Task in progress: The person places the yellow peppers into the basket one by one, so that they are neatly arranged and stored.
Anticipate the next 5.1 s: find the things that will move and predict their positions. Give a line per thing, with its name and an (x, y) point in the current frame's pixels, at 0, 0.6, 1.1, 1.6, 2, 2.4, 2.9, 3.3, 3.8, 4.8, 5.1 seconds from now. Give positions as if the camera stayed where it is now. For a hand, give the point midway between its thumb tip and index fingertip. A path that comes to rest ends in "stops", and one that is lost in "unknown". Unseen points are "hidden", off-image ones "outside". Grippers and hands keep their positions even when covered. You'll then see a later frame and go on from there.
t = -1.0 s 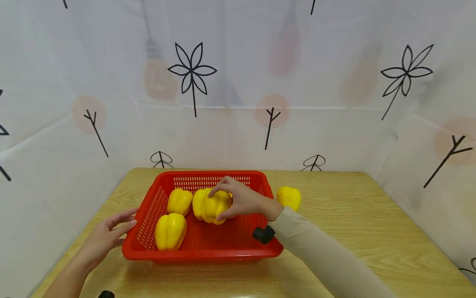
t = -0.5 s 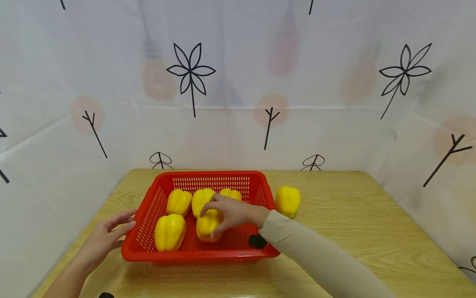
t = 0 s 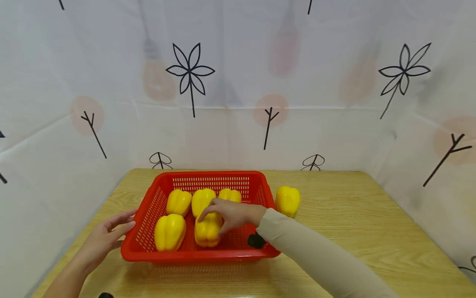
yellow bell pepper: (208, 230) (199, 234) stops
right hand: (213, 232) (210, 215) (217, 197) (235, 193) (248, 191) (265, 190) (282, 194) (292, 195) (296, 194) (290, 200) (293, 199)

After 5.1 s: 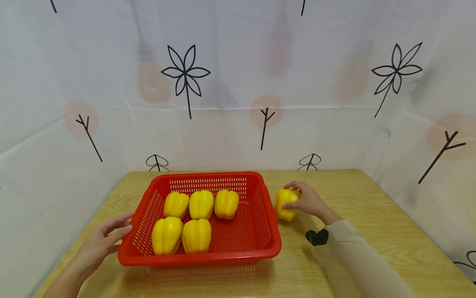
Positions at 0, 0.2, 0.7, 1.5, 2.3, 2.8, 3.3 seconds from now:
yellow bell pepper: (287, 204) (288, 202) (289, 196) (285, 189) (266, 192) (249, 195) (231, 205)
right hand: (290, 199) (291, 196) (291, 191) (288, 184) (268, 186) (251, 190) (233, 199)

